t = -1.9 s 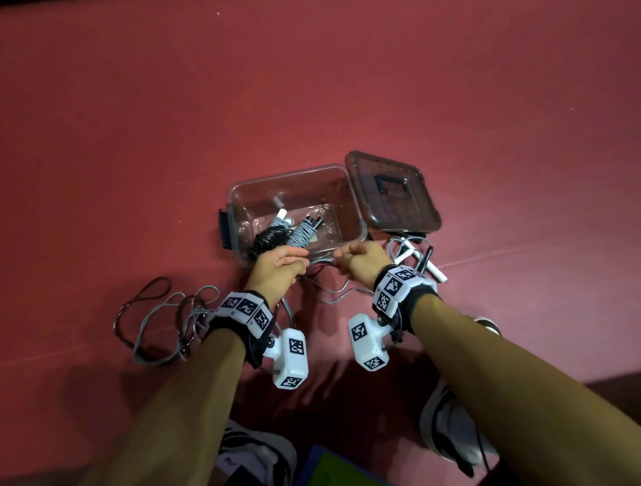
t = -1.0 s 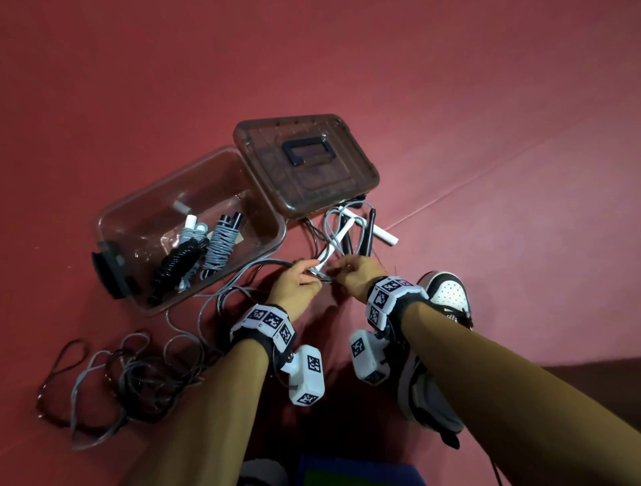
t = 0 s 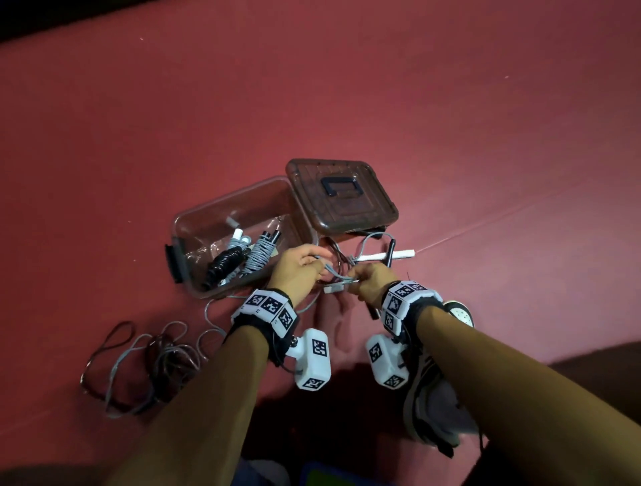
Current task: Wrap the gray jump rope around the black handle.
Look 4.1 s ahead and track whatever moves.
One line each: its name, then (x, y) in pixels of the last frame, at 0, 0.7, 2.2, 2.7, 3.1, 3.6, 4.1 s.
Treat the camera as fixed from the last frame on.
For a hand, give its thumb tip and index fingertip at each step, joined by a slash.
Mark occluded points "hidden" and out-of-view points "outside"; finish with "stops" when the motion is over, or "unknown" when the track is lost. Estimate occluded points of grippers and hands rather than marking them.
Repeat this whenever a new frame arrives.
gray jump rope with black handles: (339, 274) (290, 277) (253, 276) (287, 279) (330, 279) (347, 278) (339, 280)
jump rope with white handles: (369, 266) (329, 304) (323, 274) (327, 271) (350, 256) stops
left hand: (319, 265)/(331, 261) (254, 261)/(266, 254) (255, 290)/(252, 299) (289, 290)/(284, 295) (314, 290)/(314, 288) (331, 285)/(337, 282) (322, 282)/(327, 279)
right hand: (341, 289)/(347, 288) (304, 289)/(301, 285) (296, 250)/(291, 255) (332, 261)/(331, 267) (353, 278)/(348, 287) (362, 292)/(364, 291) (346, 296)/(347, 294)

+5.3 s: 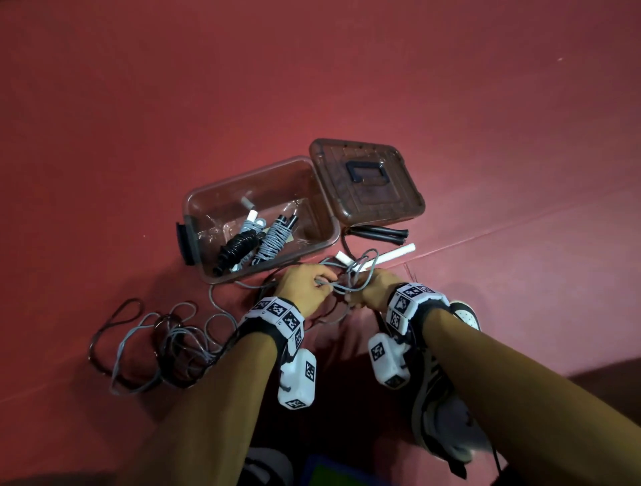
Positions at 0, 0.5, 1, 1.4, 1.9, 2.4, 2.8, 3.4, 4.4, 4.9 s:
gray jump rope with black handles: (343, 281) (337, 285) (306, 284) (288, 291) (259, 291) (246, 302) (241, 313) (244, 312) (245, 305) (225, 309)
jump rope with white handles: (371, 261) (341, 286) (338, 320) (318, 349) stops
left hand: (329, 286)/(337, 279) (321, 288)/(325, 284) (301, 278)/(306, 275) (281, 272)/(283, 270) (258, 274)/(250, 254) (251, 283)/(247, 279) (244, 296)/(253, 293) (234, 275)/(236, 260) (247, 282)/(253, 267) (236, 267)/(240, 259)
right hand: (351, 301)/(348, 296) (366, 285)/(359, 294) (347, 299)/(331, 296) (308, 290)/(309, 287) (259, 270)/(283, 275) (244, 265)/(257, 280) (254, 276)/(235, 233) (244, 274)/(244, 259) (248, 249)/(262, 253) (226, 260)/(257, 280)

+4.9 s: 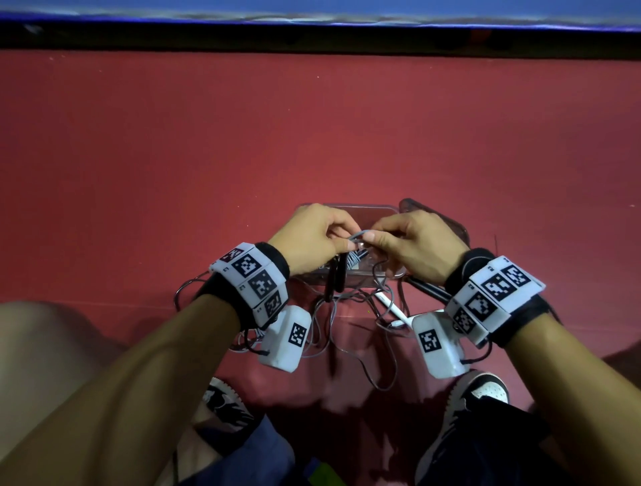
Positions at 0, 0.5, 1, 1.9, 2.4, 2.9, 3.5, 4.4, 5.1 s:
gray jump rope with black handles: (340, 267) (337, 268) (347, 265) (348, 255) (340, 244) (348, 247) (352, 248) (357, 243) (338, 231)
left hand: (354, 245)/(361, 240) (351, 253)/(354, 244) (358, 252)/(360, 247) (356, 249)/(360, 247) (344, 234)/(359, 229) (346, 237)/(361, 226) (356, 238)/(366, 232) (362, 230)/(368, 227) (338, 212)/(347, 213)
right hand: (360, 233)/(371, 253) (373, 246)/(357, 236) (366, 231)/(370, 247) (394, 199)/(388, 218) (383, 221)/(373, 232) (368, 236)/(348, 239) (362, 234)/(369, 245) (358, 239)/(355, 248) (353, 261)/(362, 269)

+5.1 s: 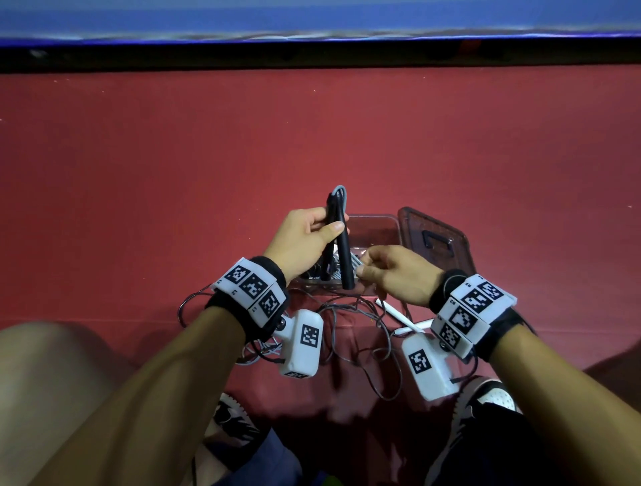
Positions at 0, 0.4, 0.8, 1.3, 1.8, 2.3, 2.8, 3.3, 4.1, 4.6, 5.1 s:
gray jump rope with black handles: (339, 243) (335, 249) (341, 266) (346, 275) (353, 268) (339, 251) (338, 277) (347, 279) (341, 252) (344, 255) (339, 280)
left hand: (337, 224)/(346, 224) (339, 235)/(342, 241) (347, 262)/(354, 260) (337, 279)/(335, 287) (349, 282)/(371, 278) (333, 246)/(345, 240) (329, 276)/(341, 272) (338, 285)/(358, 275) (342, 250)/(348, 245) (333, 256)/(343, 252) (335, 277)/(338, 282)
right hand: (354, 271)/(363, 279) (357, 260)/(366, 266) (360, 268)/(359, 270) (354, 271)/(357, 270) (360, 242)/(368, 262) (358, 262)/(360, 283) (356, 279)/(354, 289) (348, 253)/(362, 269) (361, 255)/(351, 269) (348, 287)/(362, 297) (344, 281)/(353, 284)

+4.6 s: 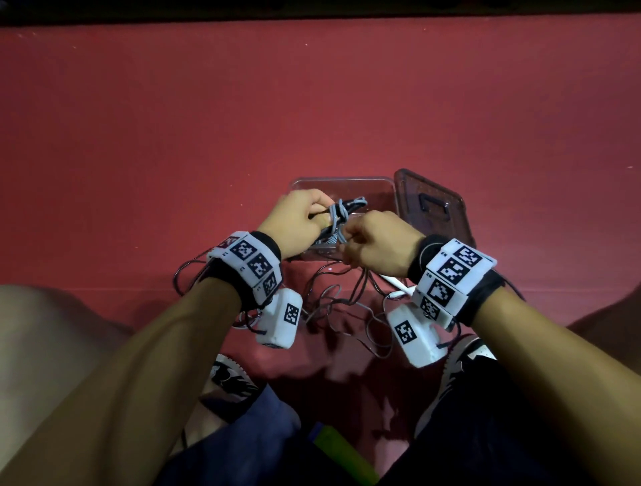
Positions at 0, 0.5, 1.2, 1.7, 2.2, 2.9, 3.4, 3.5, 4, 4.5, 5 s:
gray jump rope with black handles: (338, 215) (333, 241) (346, 248) (347, 249) (349, 241) (342, 205) (344, 212) (345, 220) (339, 234) (340, 253) (347, 236)
left hand: (327, 217)/(337, 213) (329, 238)/(332, 244) (333, 254)/(350, 246) (339, 252)/(353, 245) (338, 243)/(355, 238) (335, 211)/(345, 209) (333, 214)/(340, 212) (336, 221)/(335, 228) (340, 232)/(330, 235) (329, 250)/(325, 259) (335, 242)/(349, 232)
right hand: (343, 247)/(356, 257) (338, 242)/(347, 244) (342, 233)/(358, 234) (343, 227)/(360, 230) (344, 211)/(369, 232) (356, 215)/(347, 231) (340, 219)/(347, 250) (338, 220)/(350, 259) (335, 254)/(347, 262) (341, 237)/(339, 240) (348, 209)/(352, 224)

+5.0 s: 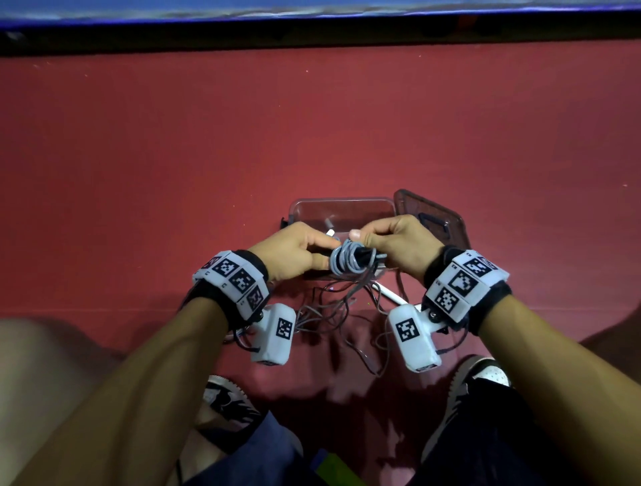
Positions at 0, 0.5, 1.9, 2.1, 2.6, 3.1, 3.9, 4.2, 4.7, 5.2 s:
gray jump rope with black handles: (349, 259) (347, 226) (341, 272) (339, 272) (340, 271) (348, 228) (334, 260) (333, 278) (338, 279) (341, 284)
left hand: (337, 264)/(350, 255) (338, 236)/(349, 233) (334, 271)/(333, 282) (333, 266)/(342, 269) (325, 272)/(342, 265) (339, 242)/(351, 235) (334, 256)/(332, 254) (332, 276)/(321, 276) (327, 270)/(328, 282) (322, 266)/(335, 282)
right hand: (349, 233)/(353, 247) (350, 244)/(342, 255) (353, 248)/(351, 255) (350, 244)/(347, 250) (346, 242)/(358, 252) (355, 241)/(344, 251) (345, 290)/(342, 287) (339, 276)/(333, 280) (345, 263)/(347, 267) (337, 268)/(357, 271)

